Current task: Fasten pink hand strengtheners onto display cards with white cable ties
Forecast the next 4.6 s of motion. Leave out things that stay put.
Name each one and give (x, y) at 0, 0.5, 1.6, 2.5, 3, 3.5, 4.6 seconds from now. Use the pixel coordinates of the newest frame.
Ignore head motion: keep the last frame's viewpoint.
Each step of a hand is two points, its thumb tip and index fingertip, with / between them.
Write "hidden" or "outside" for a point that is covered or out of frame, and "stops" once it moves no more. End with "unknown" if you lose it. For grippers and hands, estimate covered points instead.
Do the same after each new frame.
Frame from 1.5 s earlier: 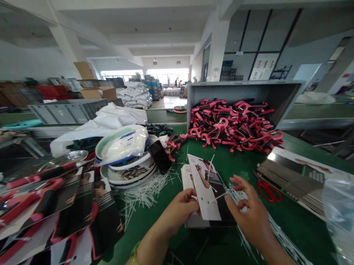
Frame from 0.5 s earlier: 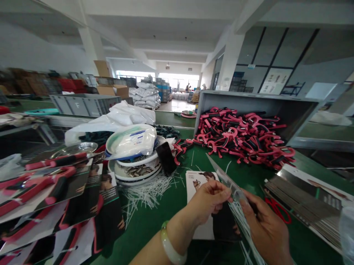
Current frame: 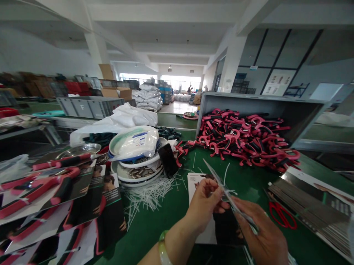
printed display card: (228, 196) (213, 195) (214, 206) (215, 202) (207, 205) (210, 199) (213, 204)
pink hand strengthener: (187, 146) (187, 146) (187, 146) (187, 146) (183, 146) (202, 142) (206, 193)
white cable tie: (226, 193) (202, 199) (205, 207) (205, 207) (205, 207) (205, 207) hidden
white cable tie: (226, 175) (214, 175) (211, 175) (211, 175) (211, 175) (211, 175) hidden
left hand: (225, 188)/(217, 187) (199, 200)/(200, 201) (197, 213)/(192, 190) (205, 227)/(201, 194) (204, 231)/(200, 196) (205, 228)/(201, 195) (206, 226)/(187, 184)
right hand: (237, 214)/(232, 202) (212, 219)/(204, 211) (268, 207)/(268, 209) (219, 163)/(213, 164) (179, 160)/(178, 156) (206, 143)/(207, 142) (210, 193)/(208, 183)

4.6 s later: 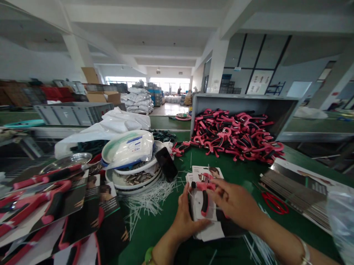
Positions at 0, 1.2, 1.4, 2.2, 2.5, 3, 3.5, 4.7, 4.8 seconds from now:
pink hand strengthener: (206, 191) (213, 194) (212, 193) (212, 192) (212, 192) (212, 193) (213, 193) (214, 189) (213, 190)
left hand: (208, 222)/(187, 184) (211, 185)/(213, 185) (208, 184)/(213, 185) (208, 186)/(212, 186) (207, 185)/(213, 187) (204, 186)/(213, 185) (210, 182)/(213, 183) (214, 186)/(206, 182) (214, 187)/(206, 182)
right hand: (210, 190)/(207, 181) (213, 190)/(213, 193) (211, 188)/(212, 191) (210, 189)/(212, 194) (211, 189)/(213, 195) (208, 187)/(212, 192) (211, 187)/(210, 187) (216, 193)/(214, 198) (215, 193)/(215, 199)

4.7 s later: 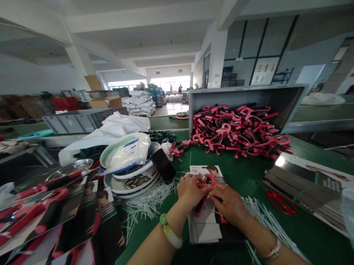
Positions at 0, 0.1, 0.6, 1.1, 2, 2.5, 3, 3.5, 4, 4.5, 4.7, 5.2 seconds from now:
pink hand strengthener: (208, 191) (207, 192) (206, 191) (204, 192) (204, 190) stops
white cable tie: hidden hidden hidden (198, 206) (202, 199) (202, 197) (202, 196) (203, 197) (203, 196) (203, 197) (203, 196) (202, 199)
left hand: (210, 187)/(202, 183) (210, 188)/(203, 183) (191, 179)/(185, 171) (192, 200)/(194, 200) (194, 199)/(200, 196) (193, 201)/(198, 196) (195, 200)/(200, 196) (197, 200)/(200, 197) (195, 200)/(199, 196) (196, 200)/(200, 196) (197, 200)/(200, 197) (200, 199)/(201, 198)
right hand: (212, 194)/(210, 200) (211, 194)/(210, 201) (216, 208)/(213, 207) (209, 212)/(206, 216) (203, 198)/(203, 200) (203, 199)/(203, 200) (203, 200)/(204, 200) (202, 199)/(203, 200) (203, 199)/(203, 201) (202, 200)/(203, 200) (203, 200)/(203, 202) (199, 203)/(203, 205)

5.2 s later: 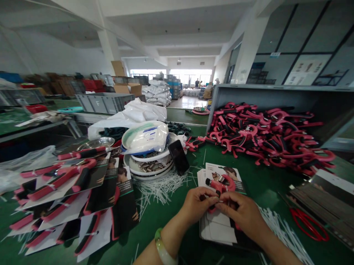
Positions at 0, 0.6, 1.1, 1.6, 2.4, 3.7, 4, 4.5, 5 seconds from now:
printed display card: (226, 194) (226, 194) (226, 194) (226, 194) (232, 204) (239, 213) (237, 211) stops
pink hand strengthener: (221, 189) (221, 190) (221, 189) (222, 191) (229, 191) (231, 195) stops
red scissors: (306, 222) (306, 222) (306, 222) (306, 222) (306, 222) (315, 228) (264, 229) (251, 208) (258, 220)
white cable tie: (219, 199) (218, 199) (220, 198) (221, 198) (227, 199) (228, 198) stops
left hand: (219, 198)/(219, 197) (219, 199)/(216, 200) (223, 202)/(220, 200) (218, 202)/(220, 202) (220, 201)/(216, 193) (231, 197)/(229, 201) (226, 194)/(225, 202) (231, 196)/(227, 203) (222, 188)/(221, 194)
right hand: (217, 202)/(220, 204) (220, 201)/(218, 203) (225, 200)/(223, 205) (231, 195)/(230, 201) (230, 207)/(229, 213) (307, 232)/(290, 216) (265, 238)/(247, 209) (260, 213)/(248, 200) (258, 219)/(253, 216)

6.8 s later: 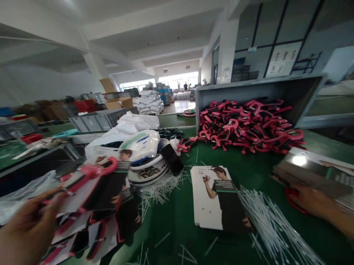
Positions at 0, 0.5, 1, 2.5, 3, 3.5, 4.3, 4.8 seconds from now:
printed display card: (218, 197) (218, 197) hidden (219, 193) (212, 192) (189, 184) (186, 187) (210, 190)
white cable tie: hidden hidden (251, 185) (251, 201) (221, 191) (198, 183) (198, 179) (205, 182)

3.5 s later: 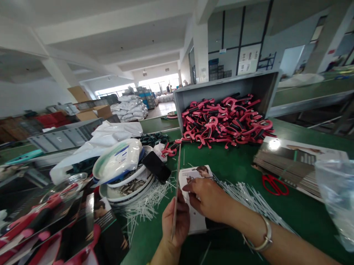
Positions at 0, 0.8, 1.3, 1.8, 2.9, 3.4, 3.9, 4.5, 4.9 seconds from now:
printed display card: (177, 190) (174, 194) (198, 193) (202, 197) (200, 189) (200, 190) (201, 190) (197, 191) (197, 193)
white cable tie: (182, 190) (182, 186) (189, 188) (197, 190) (195, 192) (196, 193) (198, 194) (198, 190) (199, 190)
white cable tie: hidden hidden hidden hidden hidden (233, 178) (238, 175) (222, 192) (219, 197)
left hand: (178, 197)/(178, 191) (176, 197)/(178, 193) (186, 201)/(187, 189) (193, 201)/(190, 188) (187, 200)/(181, 190) (186, 201)/(180, 196) (186, 201)/(182, 196) (191, 204)/(184, 202) (192, 209)/(186, 203)
right hand: (191, 196)/(184, 196) (190, 191)/(186, 194) (192, 183)/(188, 178) (200, 188)/(199, 191) (239, 186)/(241, 194) (243, 188)/(243, 192) (244, 189)/(246, 190) (203, 196)/(209, 200) (206, 197)/(210, 202)

